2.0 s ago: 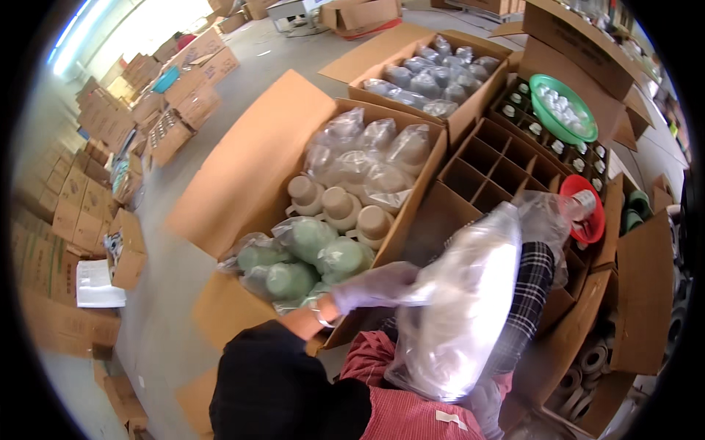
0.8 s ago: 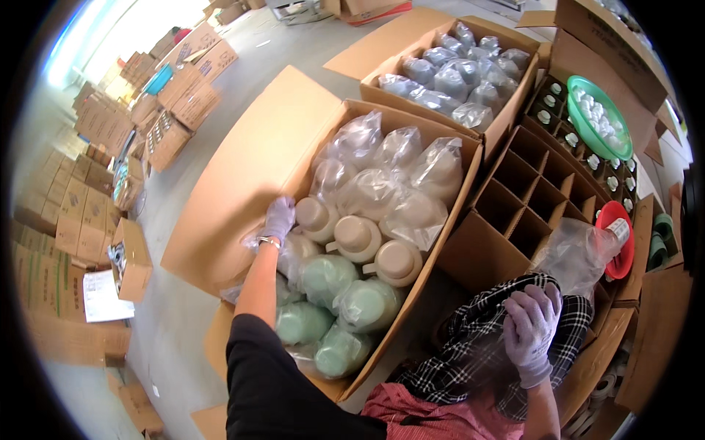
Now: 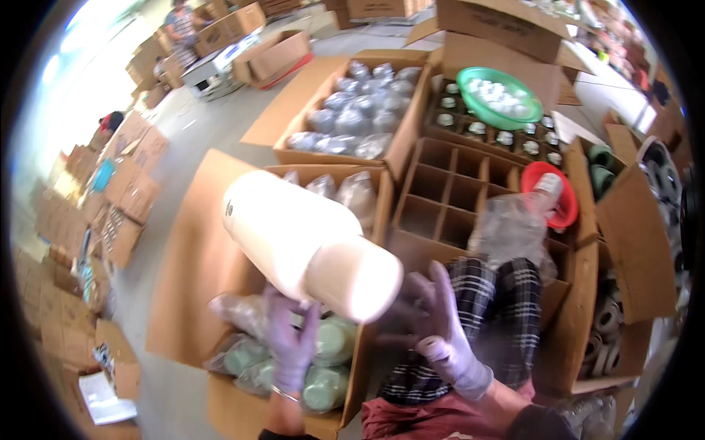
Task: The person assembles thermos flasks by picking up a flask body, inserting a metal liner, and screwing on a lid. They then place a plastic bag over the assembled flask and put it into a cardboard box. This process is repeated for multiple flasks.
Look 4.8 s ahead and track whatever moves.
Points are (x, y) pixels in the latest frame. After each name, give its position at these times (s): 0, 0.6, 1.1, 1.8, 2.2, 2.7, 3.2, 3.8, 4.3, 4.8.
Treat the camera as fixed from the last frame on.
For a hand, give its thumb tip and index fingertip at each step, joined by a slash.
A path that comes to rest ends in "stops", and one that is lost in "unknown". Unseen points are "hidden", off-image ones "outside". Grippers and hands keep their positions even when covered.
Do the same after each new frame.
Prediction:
cream flask body with handle: (286, 231) (532, 298) (556, 337) (528, 324) (519, 333) (539, 314) (545, 356) (449, 393) (440, 374) (448, 339)
beige cup cap: (355, 279) (594, 373) (575, 209) (531, 192) stops
red plastic bowl: (550, 196) (550, 196) (550, 196) (527, 191) (513, 189) stops
roll of white labels: (546, 190) (546, 190) (546, 190) (520, 187) (497, 186) stops
silver flask liner: hidden hidden hidden (561, 221) (561, 221) (570, 221) (551, 215) (505, 309) (457, 371) (492, 332)
left hand: (314, 308)/(302, 302) (478, 235)/(467, 220) (529, 349)/(518, 344) (519, 354)/(530, 338) (502, 387)/(522, 359) (527, 331)/(526, 316) (552, 224)/(517, 151) (389, 355)/(386, 330) (392, 347)/(390, 318) (398, 338)/(389, 310)
right hand: (431, 337)/(438, 269) (538, 394)/(540, 400) (566, 215)/(581, 206) (526, 228)/(522, 226) (518, 222)/(519, 227) (575, 229)/(585, 214) (584, 262)/(579, 244) outside/(509, 398) (507, 425)/(535, 349) (519, 387)/(568, 294)

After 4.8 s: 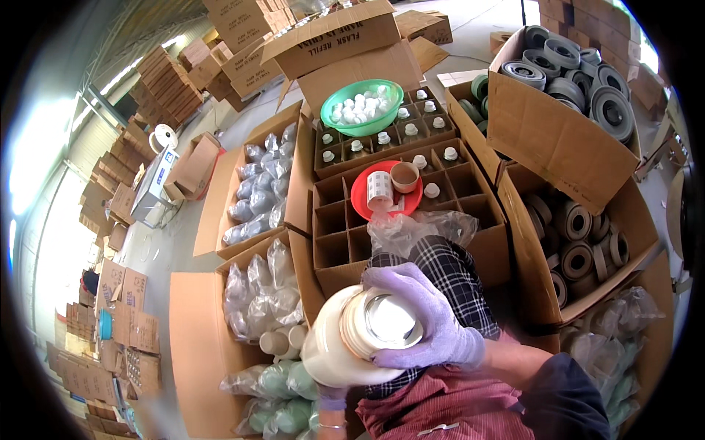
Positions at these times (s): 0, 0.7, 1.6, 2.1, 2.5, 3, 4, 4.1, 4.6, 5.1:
cream flask body with handle: (347, 339) (413, 341) (411, 341) (411, 341) (411, 341) (411, 341) (415, 346) (416, 349) (416, 353) (473, 359)
round beige screw-on base: hidden (556, 274) (461, 212) (377, 227) (375, 227) (363, 235) (392, 293) (396, 300) (393, 308) (511, 349)
black screw plug: hidden hidden (469, 215) (388, 229) (374, 233) (357, 238) (392, 283) (399, 290) (393, 296) (508, 347)
left hand: (345, 353)/(332, 334) (402, 322)/(397, 300) (453, 221)/(456, 206) (378, 253)/(374, 224) (405, 280)/(371, 219) (314, 240)/(313, 213) (381, 337)/(389, 287) (382, 346)/(395, 294) (379, 299)/(387, 279) (418, 328)/(429, 305)
right hand: (372, 362)/(370, 270) (551, 264)/(558, 252) (479, 270)/(468, 253) (422, 235)/(410, 205) (373, 225)/(360, 217) (366, 251)/(362, 225) (426, 252)/(412, 252) (421, 265)/(405, 268) (413, 301)/(402, 287) (506, 338)/(516, 343)

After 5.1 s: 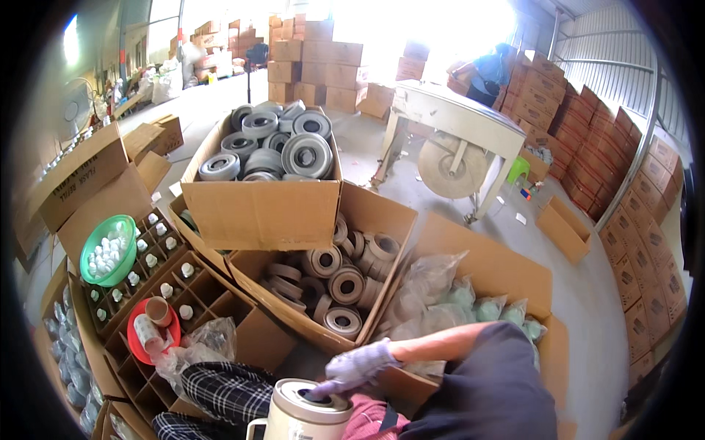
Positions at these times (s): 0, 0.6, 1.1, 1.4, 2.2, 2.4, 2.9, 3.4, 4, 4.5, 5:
cream flask body with handle: (303, 423) (255, 419) (253, 411) (257, 426) (189, 430) (114, 422) (111, 381) (107, 372) (110, 403) outside outside
beige cup cap: (159, 311) (159, 311) (159, 311) (159, 311) (159, 311) (151, 315) (152, 369) (162, 376) (168, 413) hidden hidden
round beige screw-on base: (313, 400) (267, 388) (267, 371) (253, 381) (184, 386) hidden (69, 372) (62, 363) hidden outside (201, 437)
black screw plug: (315, 397) hidden hidden hidden (184, 381) hidden hidden hidden hidden outside (200, 435)
red-handled pronged wrench: hidden hidden hidden hidden hidden hidden hidden hidden (124, 342) (163, 334) (154, 311)
left hand: (221, 439)/(214, 419) outside/(199, 435) outside/(211, 426) (196, 436)/(206, 429) outside outside (119, 409)/(113, 388) (125, 411)/(120, 387) (137, 438)/(130, 423) outside outside
right hand: (302, 395)/(323, 387) (260, 378)/(231, 367) (240, 351)/(226, 361) (249, 376)/(213, 362) (169, 367)/(151, 350) (165, 333)/(159, 315) (169, 382)/(142, 363) (163, 381)/(152, 349) (167, 425)/(150, 390) (159, 327)/(161, 317) (152, 315)/(152, 306)

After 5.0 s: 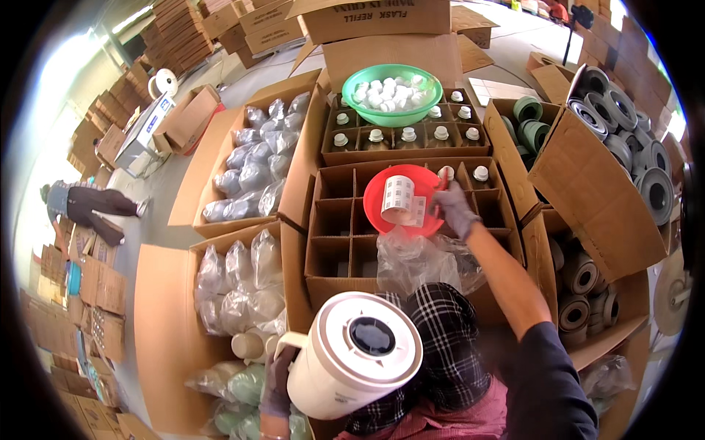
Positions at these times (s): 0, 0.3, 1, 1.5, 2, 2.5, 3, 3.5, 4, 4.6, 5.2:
cream flask body with handle: (342, 368) (343, 357) (337, 365) (346, 326) (353, 329) (417, 390) (423, 403) stops
beige cup cap: hidden hidden hidden hidden hidden (395, 316) (419, 344) stops
round beige screw-on base: (369, 337) (377, 336) (388, 364) (404, 325) (425, 325) hidden hidden hidden hidden hidden hidden
black screw plug: (371, 334) (381, 332) (394, 376) (408, 324) (432, 329) hidden hidden hidden hidden hidden hidden
red-handled pronged wrench: (441, 192) (460, 333) (424, 383) (488, 336) (464, 320) (456, 212) (419, 210) stops
clear plastic bag: hidden hidden hidden hidden hidden hidden (258, 317) (261, 304) (357, 221) (393, 288) (420, 354)
left hand: (307, 362)/(304, 342) (318, 346)/(321, 331) (344, 329)/(353, 331) (284, 320)/(296, 311) (276, 325)/(287, 315) (434, 399)/(442, 377) (294, 360)/(282, 344) (246, 306)/(254, 304) (296, 276)/(316, 231) (347, 292)/(357, 281) (374, 413)/(364, 392)
right hand: (430, 191)/(433, 182) (433, 329)/(416, 319) (439, 394)/(424, 397) (459, 335)/(452, 332) (439, 326)/(446, 319) (448, 199)/(447, 203) (452, 214)/(448, 212) (423, 258)/(417, 247) (383, 178)/(373, 192) (450, 250)/(447, 242) (464, 404)/(464, 401)

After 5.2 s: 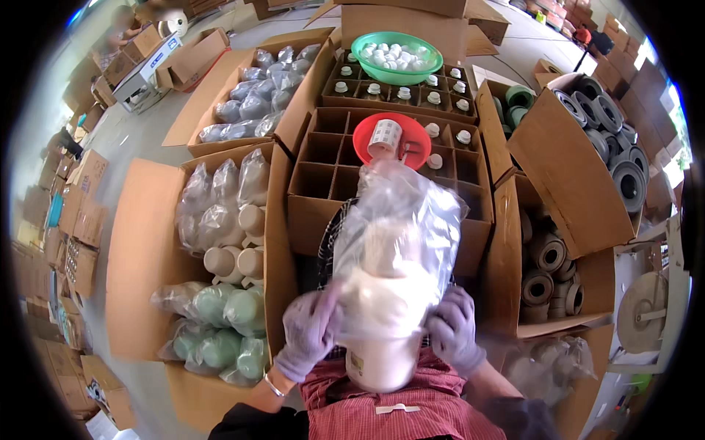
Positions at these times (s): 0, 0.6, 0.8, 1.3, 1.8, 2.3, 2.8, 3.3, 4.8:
cream flask body with handle: (383, 330) (380, 319) (303, 328) (171, 266) (189, 267) stops
beige cup cap: (391, 247) (375, 236) (232, 287) (159, 264) (186, 268) hidden hidden hidden hidden
cream flask body with handle: (226, 266) (226, 266) (226, 266) (226, 266) (226, 266) (206, 257) (416, 173) (378, 306) (378, 306)
beige cup cap: (218, 261) (218, 261) (218, 261) (218, 261) (218, 261) (178, 260) (277, 286) (378, 144) (384, 153)
silver flask liner: (434, 162) (434, 162) (434, 162) (434, 162) (434, 162) (434, 162) (434, 162) (434, 162) (369, 161)
clear plastic bag: (394, 251) (375, 296) (290, 325) (170, 259) (190, 263) stops
left hand: (341, 319)/(335, 284) (340, 306)/(337, 284) (266, 339)/(269, 314) (193, 288)/(189, 287) (224, 277)/(210, 271) (198, 277)/(170, 250) (242, 270)/(288, 275) (377, 157)/(355, 144) (315, 137)/(321, 93)
right hand: (429, 331)/(430, 325) (420, 371)/(421, 363) (408, 347)/(401, 342) (354, 278)/(338, 259) (354, 281)/(339, 259) (339, 277)/(323, 250) (492, 177)/(477, 145) (439, 192)/(434, 186) (460, 248)/(459, 201)

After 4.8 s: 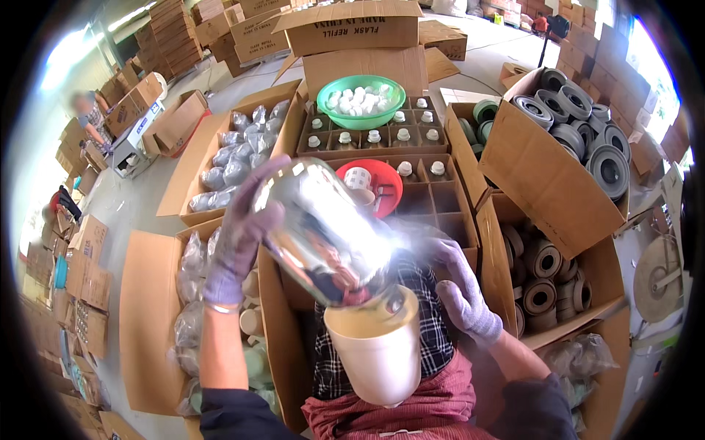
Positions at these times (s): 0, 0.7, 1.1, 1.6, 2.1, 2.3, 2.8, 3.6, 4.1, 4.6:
cream flask body with handle: (376, 352) (314, 363) (306, 331) (310, 330) (321, 305) (336, 277) (356, 291) (367, 337) (379, 348) (377, 353)
silver flask liner: (325, 233) (364, 349) (354, 310) (361, 321) (374, 297) (379, 261) (393, 275) (365, 314) (359, 322) (361, 323)
round beige screw-on base: hidden hidden hidden hidden hidden hidden hidden hidden (536, 303) (479, 246)
left hand: (275, 220)/(281, 172) (308, 375)/(293, 343) (278, 357)/(285, 333) (275, 346)/(283, 324) (285, 313)/(295, 294) (309, 294)/(317, 278) (325, 292)/(332, 281) (358, 336)/(359, 293) (381, 331)/(374, 302) (448, 286)/(488, 252)
right hand: (433, 291)/(427, 246) (362, 394)/(340, 325) (333, 362)/(341, 271) (343, 369)/(360, 278) (368, 342)/(369, 254) (371, 298)/(405, 183) (355, 288)/(351, 207) (406, 367)/(418, 355) (538, 304)/(553, 290) (515, 246)/(489, 259)

